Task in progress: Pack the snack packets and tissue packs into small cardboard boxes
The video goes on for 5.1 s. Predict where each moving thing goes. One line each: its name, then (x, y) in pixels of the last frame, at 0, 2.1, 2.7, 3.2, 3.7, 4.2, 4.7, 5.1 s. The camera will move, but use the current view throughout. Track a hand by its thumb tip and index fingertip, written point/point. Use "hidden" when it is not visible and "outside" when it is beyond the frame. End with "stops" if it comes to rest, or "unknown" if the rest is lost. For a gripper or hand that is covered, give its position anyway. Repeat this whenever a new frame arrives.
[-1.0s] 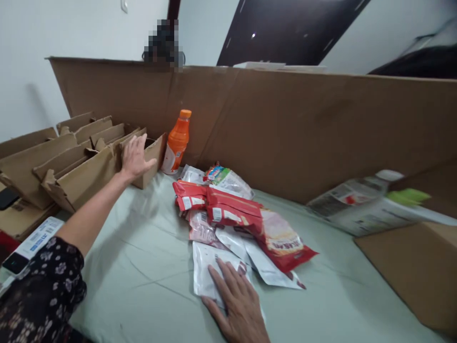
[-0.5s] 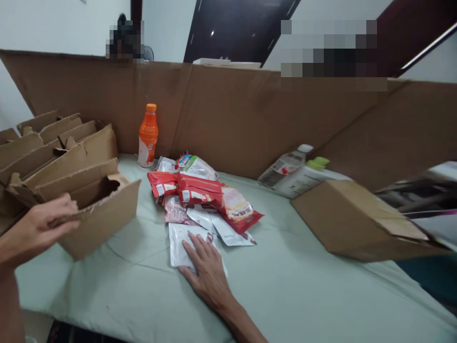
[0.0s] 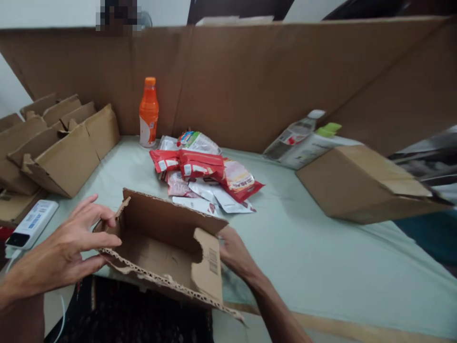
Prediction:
small cardboard box: (168, 250) (135, 242) (152, 245) (171, 250) (173, 252) (166, 261) (164, 250) (163, 241)
red snack packet: (202, 165) (217, 202) (129, 232) (160, 244) (169, 254) (161, 261) stops
white and brown pouch: (193, 205) (193, 205) (193, 205) (193, 205) (194, 211) (196, 209) (169, 228) (151, 229)
left hand: (102, 245)/(120, 250) (109, 250)/(112, 246) (121, 270)/(137, 264) (120, 262)/(154, 248) (134, 268)/(164, 248) (129, 272)/(148, 277) unknown
right hand: (210, 238)/(201, 225) (194, 211)/(184, 195) (141, 243)/(139, 243) (228, 225)/(214, 221) (194, 237)/(184, 224) (213, 220)/(202, 216) (202, 239)/(186, 241) (160, 242)/(147, 233)

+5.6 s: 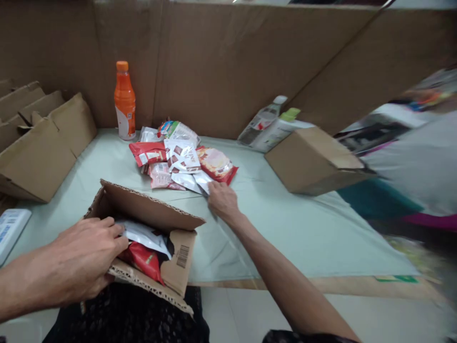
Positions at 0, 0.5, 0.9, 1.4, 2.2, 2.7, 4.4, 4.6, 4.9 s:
small cardboard box: (146, 246) (145, 256) (143, 241) (144, 243) (147, 242) (145, 236) (382, 210) (352, 205) (352, 205)
red snack packet: (145, 260) (145, 261) (144, 259) (145, 258) (134, 251) hidden hidden hidden hidden
white and brown pouch: (205, 182) (171, 219) (129, 226) (133, 229) (133, 229) (133, 229) hidden hidden hidden
left hand: (108, 266)/(120, 259) (111, 266)/(121, 262) (107, 267)/(118, 261) (105, 267)/(121, 259) (87, 267)/(107, 244) (102, 231)/(105, 201) (167, 240)/(170, 233) (157, 233)/(161, 226) (59, 198)/(45, 179)
right hand: (210, 192)/(205, 187) (220, 249)/(187, 238) (163, 241)/(155, 245) (173, 243)/(155, 238) (211, 182)/(212, 178) (187, 208)/(181, 195) (402, 233)/(438, 204) (339, 244)/(371, 222) (166, 280)/(153, 258)

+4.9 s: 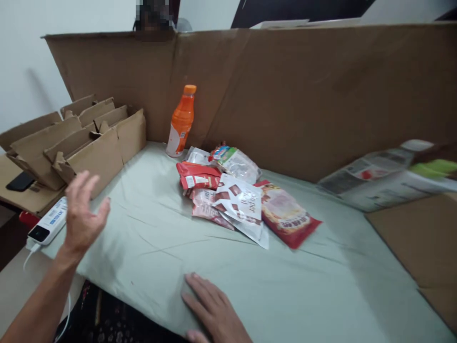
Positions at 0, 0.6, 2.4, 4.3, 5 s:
small cardboard box: (93, 162) (153, 223) hidden (204, 277) (215, 268)
clear rice cracker bag: (236, 163) (236, 163) (259, 140) (292, 221) (201, 265)
left hand: (111, 197)/(104, 176) (115, 241)/(127, 242) unknown
right hand: (192, 326)/(182, 291) (240, 297)/(245, 256) (271, 143)/(275, 140) (283, 263)/(265, 257) (235, 264)/(220, 244)

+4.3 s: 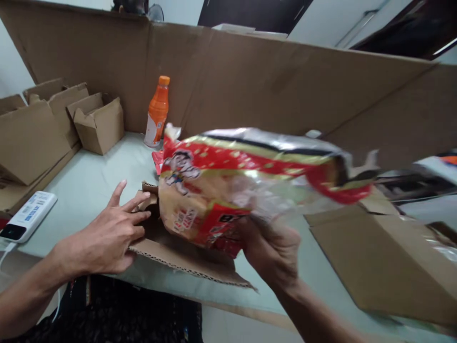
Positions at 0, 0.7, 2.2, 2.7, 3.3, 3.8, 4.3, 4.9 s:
small cardboard box: (182, 243) (192, 233) (200, 234) (371, 250) (328, 174) (301, 178) stops
small cardboard box: (99, 124) (99, 124) (99, 124) (99, 124) (99, 124) (99, 124) (101, 123) (149, 234)
clear rice cracker bag: (239, 186) (179, 232) hidden hidden hidden hidden hidden hidden
red snack packet with pale picture: (240, 181) (240, 181) (240, 181) (240, 181) (240, 181) (203, 161) (203, 159) (203, 156)
left hand: (133, 246)/(137, 249) (131, 233)/(137, 202) (145, 222)/(156, 215) (180, 242)/(190, 228) (176, 244)/(183, 238) (144, 213)/(148, 200) (108, 124)/(103, 118) (85, 243)/(112, 253)
right hand: (235, 217)/(224, 217) (204, 226)/(193, 214) (213, 292)/(193, 236) (372, 282)/(406, 259) (309, 178)/(324, 172) (212, 173)/(219, 167) (206, 179)/(208, 175) (209, 173)/(214, 170)

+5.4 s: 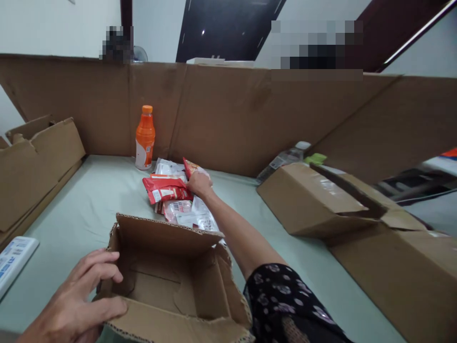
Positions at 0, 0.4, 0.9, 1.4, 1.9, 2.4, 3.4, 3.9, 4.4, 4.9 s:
small cardboard box: (175, 281) (163, 292) (161, 330) (177, 312) (183, 297) (169, 319) (173, 322) (181, 295) (173, 297) (138, 306)
white and brown pouch: (196, 221) (196, 221) (196, 221) (196, 221) (203, 227) (188, 239) (147, 271) (163, 276) stops
white and brown pouch: (205, 210) (205, 210) (205, 210) (205, 210) (205, 210) (205, 210) (205, 210) (247, 206) (303, 201) (164, 257)
red snack packet with pale picture: (194, 172) (273, 134) (156, 285) (167, 307) (170, 303) (170, 315) (157, 320) (184, 314) (181, 318) (158, 312)
left hand: (98, 300)/(126, 310) (98, 294)/(128, 311) (93, 306)/(122, 315) (117, 328)/(141, 334) (109, 327)/(143, 335) (122, 337)/outside (113, 326)/(155, 303) (105, 342)/(156, 318) outside/(154, 332) (119, 336)/(125, 333)
right hand: (184, 173)/(189, 170) (257, 164)/(241, 152) (191, 285)/(178, 300) (212, 243)/(193, 245) (207, 238)/(211, 230) unknown

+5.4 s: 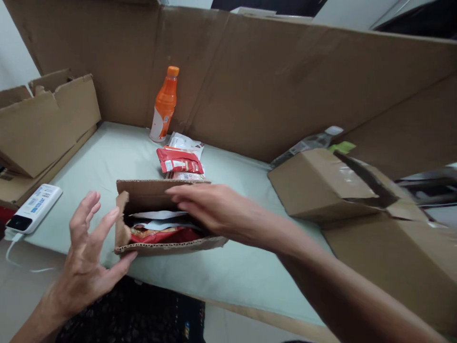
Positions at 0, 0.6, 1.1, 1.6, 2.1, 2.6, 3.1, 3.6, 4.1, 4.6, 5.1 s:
small cardboard box: (168, 217) (181, 221) (174, 216) (309, 279) (412, 265) (366, 240) stops
small cardboard box: (32, 133) (32, 133) (32, 133) (32, 133) (32, 133) (32, 133) (32, 133) (118, 185) (181, 218) (180, 229) (181, 229)
red snack packet: (180, 161) (180, 161) (180, 161) (180, 161) (180, 161) (180, 161) (180, 161) (180, 161) (177, 153) (222, 126) (268, 153)
left hand: (126, 243)/(123, 208) (128, 230)/(129, 201) (125, 226)/(140, 208) (208, 251)/(233, 242) (328, 242)/(334, 216) (157, 209)/(162, 193) (22, 128)/outside (79, 188)/(89, 184) (134, 233)/(153, 234) (119, 241)/(142, 244) (127, 245)/(134, 250)
right hand: (183, 204)/(170, 200) (205, 212)/(203, 177) (187, 253)/(174, 209) (281, 320)/(278, 274) (381, 278)/(413, 266) (263, 232)/(279, 214) (187, 192)/(192, 180) (199, 192)/(203, 180) (188, 176)/(186, 160) (222, 128)/(213, 126) (251, 182)/(226, 174)

